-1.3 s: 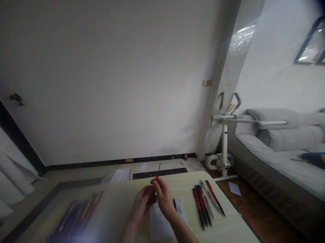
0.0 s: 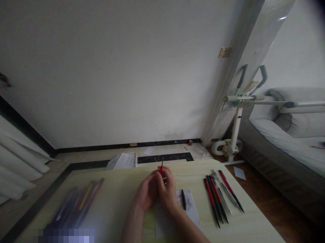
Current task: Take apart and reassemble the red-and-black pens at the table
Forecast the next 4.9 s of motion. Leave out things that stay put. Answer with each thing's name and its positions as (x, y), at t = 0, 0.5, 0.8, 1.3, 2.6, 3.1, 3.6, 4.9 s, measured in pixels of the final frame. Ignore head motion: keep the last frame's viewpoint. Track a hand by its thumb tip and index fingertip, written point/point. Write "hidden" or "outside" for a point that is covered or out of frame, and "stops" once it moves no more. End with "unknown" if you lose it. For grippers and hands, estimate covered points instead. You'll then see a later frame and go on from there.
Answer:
red pen barrel: (161, 171) (164, 169) (166, 169) (170, 168) (166, 170) stops
thin pen refill: (162, 163) (167, 163) (168, 163) (175, 161) (172, 164) stops
left hand: (157, 174)/(162, 170) (160, 176)/(166, 171) (162, 180)/(165, 172) (162, 182)/(165, 172) (161, 178)/(160, 172) (161, 178)/(159, 172) (158, 175)/(157, 171) (159, 175)/(157, 171)
right hand: (159, 175)/(157, 172) (163, 172)/(160, 169) (164, 172)/(161, 170) (167, 170)/(163, 169) (164, 172)/(161, 172) stops

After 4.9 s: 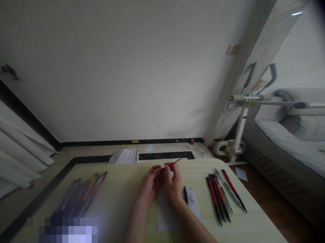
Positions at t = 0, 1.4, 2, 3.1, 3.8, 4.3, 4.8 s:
thin pen refill: (177, 161) (169, 160) (175, 160) (174, 160) (178, 160) (181, 162) (180, 165)

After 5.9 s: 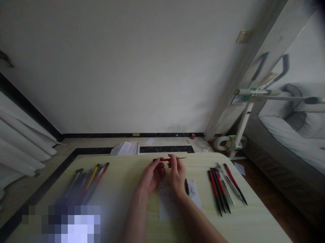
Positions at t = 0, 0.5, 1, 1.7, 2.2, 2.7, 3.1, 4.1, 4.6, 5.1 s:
red pen barrel: (164, 160) (155, 158) (154, 158) (156, 159) (156, 160) (156, 161) (151, 171) outside outside outside
thin pen refill: (179, 158) (176, 158) (175, 156) (180, 186) stops
left hand: (159, 160)/(161, 159) (152, 157)/(154, 156) (150, 157)/(152, 157) (153, 158)/(154, 157) (153, 158)/(154, 158) (152, 159)/(154, 160) (149, 169)/(151, 171) outside outside outside
right hand: (174, 158)/(169, 156) (174, 157)/(169, 156) (171, 161)/(168, 159) (182, 190)/(180, 186) (175, 177)/(180, 179) (191, 179)/(196, 183) outside/(283, 230) outside/(285, 234) outside/(282, 229) outside/(280, 229)

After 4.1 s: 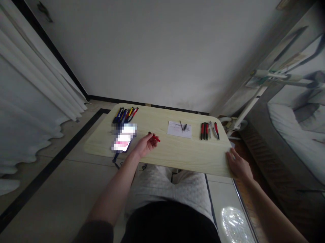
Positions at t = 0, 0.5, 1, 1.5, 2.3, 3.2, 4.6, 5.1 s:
red pen barrel: (155, 138) (155, 137) (154, 136) (153, 136) (155, 112) (154, 107) (156, 105) (154, 104)
left hand: (153, 135)/(154, 136) (153, 134)/(155, 135) (151, 134)/(153, 134) (150, 134)/(152, 133) (153, 109)/(154, 108) (153, 107)/(154, 105) (155, 106)/(156, 105) (153, 103)/(152, 102)
right hand: (228, 153)/(232, 150) (228, 152)/(231, 148) (227, 152)/(230, 148) (227, 151)/(230, 147) (228, 149)/(228, 145) (177, 112)/(176, 111) (158, 107)/(158, 103) (161, 105)/(160, 103)

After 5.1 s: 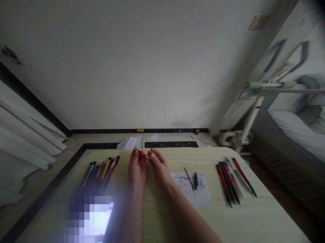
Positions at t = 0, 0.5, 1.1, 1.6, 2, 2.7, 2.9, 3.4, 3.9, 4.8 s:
red pen barrel: (142, 155) (146, 151) (148, 150) (142, 153) (144, 155) (143, 155) (144, 155) (144, 155) (153, 154) (136, 151)
small pen spring: hidden hidden hidden (149, 180) (149, 180) (151, 200) (149, 200) (173, 188) hidden hidden
left hand: (139, 152)/(138, 149) (147, 152)/(138, 145) (151, 152)/(147, 149) (141, 151)/(141, 152) (142, 152)/(141, 151) (143, 152)/(142, 151) (143, 152)/(142, 151) (144, 152)/(143, 151) (152, 153)/(152, 151) (134, 153)/(135, 150)
right hand: (152, 156)/(152, 150) (153, 155)/(152, 154) (156, 152)/(154, 154) (159, 153)/(156, 154) (154, 189)/(150, 186) (153, 200)/(155, 204) (151, 201)/(153, 205) (174, 189)/(172, 190) (173, 197)/(172, 197) (142, 174)/(149, 161)

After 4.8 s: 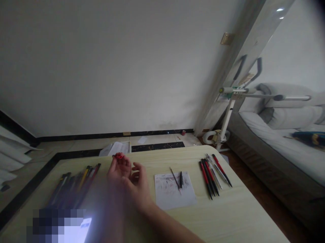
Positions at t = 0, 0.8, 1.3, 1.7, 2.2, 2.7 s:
red pen barrel: (119, 157) (117, 156) (124, 151) (128, 152) stops
left hand: (117, 159)/(118, 155) (114, 156)/(114, 154) (120, 153)/(120, 150) (124, 151)/(126, 150) (127, 153)/(128, 150) (124, 151)/(125, 149)
right hand: (125, 180)/(134, 165) (115, 203)/(116, 178) (115, 212)/(111, 204) (116, 198)/(111, 196) (116, 214)/(111, 201) (115, 210)/(107, 203)

